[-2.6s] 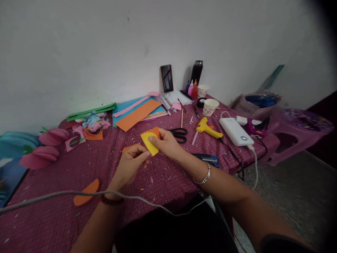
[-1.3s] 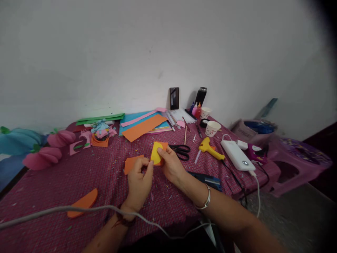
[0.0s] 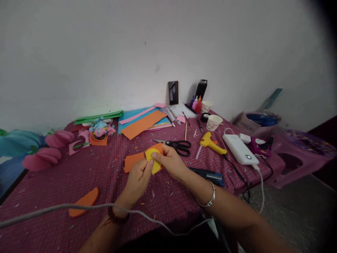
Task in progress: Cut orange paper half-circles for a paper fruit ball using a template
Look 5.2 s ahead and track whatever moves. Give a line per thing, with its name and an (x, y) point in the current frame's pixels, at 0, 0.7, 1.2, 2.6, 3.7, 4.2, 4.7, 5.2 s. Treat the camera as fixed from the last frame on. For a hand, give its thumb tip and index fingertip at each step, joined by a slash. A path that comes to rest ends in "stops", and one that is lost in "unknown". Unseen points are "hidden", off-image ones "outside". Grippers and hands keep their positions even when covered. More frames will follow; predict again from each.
yellow half-circle template: (154, 160) (152, 168) (152, 165) (144, 163) (149, 169) (145, 159) (143, 156) (143, 151)
folded orange paper piece: (158, 148) (155, 154) (152, 152) (140, 157) hidden (138, 155) (143, 148) (143, 144)
left hand: (152, 161)/(147, 175) (145, 161)/(142, 172) (151, 156)/(151, 167) (146, 167)/(147, 161) (150, 165)/(152, 160) (146, 162)/(145, 157) (147, 157)/(144, 153) (148, 155)/(145, 155)
right hand: (151, 154)/(152, 154) (148, 161)/(149, 161) (148, 157)/(147, 158) (151, 165)/(158, 165) (150, 170)/(150, 167) (147, 167)/(156, 164) (145, 161)/(149, 161) (144, 156)/(148, 159)

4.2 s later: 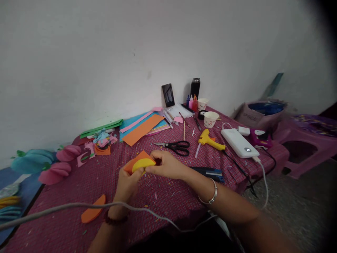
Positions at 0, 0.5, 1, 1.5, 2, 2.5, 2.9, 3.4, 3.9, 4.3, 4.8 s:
yellow half-circle template: (143, 164) (141, 161) (141, 157) (125, 159) (108, 182) (133, 181) (141, 177) (142, 178) (141, 177) (142, 178) (139, 180)
folded orange paper piece: (136, 160) (140, 153) (140, 149) (125, 150) (101, 171) (127, 168) (136, 165) (137, 166) (136, 166) (137, 167) (135, 169)
black scissors: (174, 146) (174, 146) (174, 146) (171, 146) (175, 162) (172, 206) (175, 200) (175, 201) (172, 197) (173, 198) (172, 201)
left hand: (144, 167)/(144, 162) (144, 161)/(142, 159) (146, 160)/(143, 160) (131, 162)/(127, 163) (121, 188)/(117, 190) (142, 181)/(138, 180) (149, 181)/(144, 180) (150, 179)/(146, 178) (149, 179)/(146, 179) (147, 180)/(146, 179) (146, 183)/(141, 182)
right hand: (144, 171)/(153, 167) (143, 166)/(148, 165) (142, 161)/(147, 163) (181, 150)/(176, 147) (176, 179)/(172, 160) (177, 233)/(161, 194) (179, 221)/(166, 191) (177, 221)/(165, 192) (172, 216)/(164, 192) (172, 218)/(164, 193) (171, 222)/(164, 196)

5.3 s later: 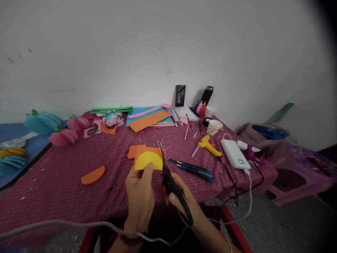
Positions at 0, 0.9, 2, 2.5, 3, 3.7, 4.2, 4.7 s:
yellow half-circle template: (148, 160) (152, 159) (146, 159) (145, 159) (143, 159) (151, 170) stops
folded orange paper piece: (148, 150) (152, 147) (147, 145) (145, 145) (147, 145) (152, 157) stops
left hand: (153, 164)/(150, 159) (156, 162)/(153, 160) (150, 160)/(148, 153) (148, 160)/(147, 155) (145, 160)/(145, 154) (154, 173)/(155, 167) (151, 173)/(155, 168) (150, 174)/(156, 171)
right hand: (168, 196)/(162, 176) (178, 201)/(169, 188) (176, 204)/(166, 193) (173, 205)/(162, 188) (175, 205)/(166, 196) (176, 200)/(168, 199) (178, 201)/(168, 198) (180, 202)/(168, 196)

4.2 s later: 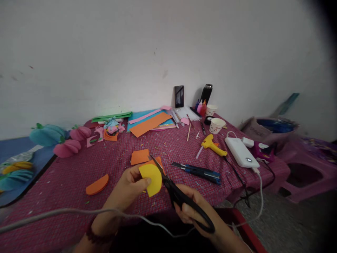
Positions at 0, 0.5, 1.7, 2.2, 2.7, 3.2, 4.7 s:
yellow half-circle template: (153, 178) (152, 178) (150, 185) (150, 184) (150, 190) (148, 191) (147, 195)
folded orange paper piece: (154, 162) (153, 161) (152, 169) (151, 168) (150, 174) (149, 174) hidden
left hand: (155, 180)/(158, 175) (153, 181)/(159, 178) (153, 190)/(158, 187) (154, 188)/(157, 186) (151, 196)/(153, 193) (149, 196)/(151, 193) (145, 203)/(152, 200)
right hand: (184, 210)/(174, 206) (186, 211)/(174, 204) (181, 214)/(169, 208) (182, 214)/(166, 204) (176, 217)/(167, 205) (178, 215)/(166, 204) (181, 211)/(168, 195)

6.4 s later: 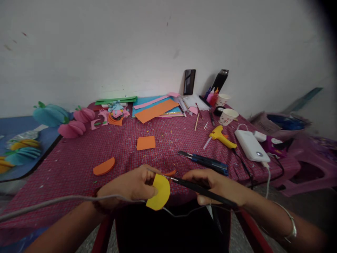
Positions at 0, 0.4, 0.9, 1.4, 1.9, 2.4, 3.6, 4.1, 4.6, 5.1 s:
yellow half-circle template: (160, 192) (161, 192) (162, 189) (156, 181) hidden hidden (148, 155) stops
folded orange paper piece: hidden hidden hidden hidden (150, 154) (145, 149) hidden (145, 155) (143, 154) (142, 154)
black scissors: (187, 184) (188, 184) (190, 181) (186, 163) (175, 133) (180, 134) stops
left hand: (159, 198)/(163, 197) (160, 198)/(164, 197) (157, 198)/(164, 196) (153, 185)/(158, 188) (138, 156)/(146, 153) (140, 150)/(146, 148) (143, 151)/(142, 152) (144, 160)/(144, 154) (145, 160)/(144, 155) (146, 161)/(143, 157)
right hand: (196, 207)/(180, 187) (198, 205)/(182, 187) (199, 203)/(184, 188) (185, 175)/(178, 163) (181, 138)/(177, 132) (156, 149)/(147, 145) (151, 155)/(145, 150) (150, 155)/(147, 152) (150, 156)/(146, 152) (150, 157)/(145, 154)

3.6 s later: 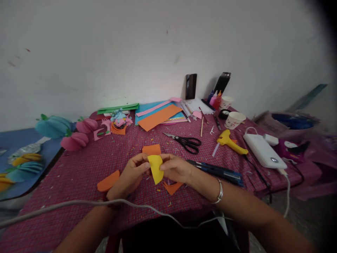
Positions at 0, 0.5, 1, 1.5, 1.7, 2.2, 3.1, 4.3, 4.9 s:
yellow half-circle template: (156, 168) (157, 167) (156, 167) (156, 168) (154, 169) (154, 166) (154, 168) (171, 142) (172, 141)
folded orange paper piece: hidden (153, 169) (150, 168) (149, 168) (149, 168) (149, 166) (150, 163) (104, 186) (104, 186)
left hand: (151, 164)/(149, 165) (152, 174)/(151, 167) (153, 174)/(151, 167) (154, 175)/(150, 170) (154, 175)/(150, 169) (155, 167)/(155, 166) (154, 165)/(152, 165) (110, 158)/(111, 155) (152, 156)/(155, 146)
right hand: (159, 169)/(153, 163) (158, 169)/(155, 165) (159, 170)/(153, 165) (158, 171)/(152, 167) (159, 171)/(153, 167) (157, 167)/(154, 164) (154, 169)/(154, 166) (169, 140)/(169, 141) (170, 138)/(170, 140)

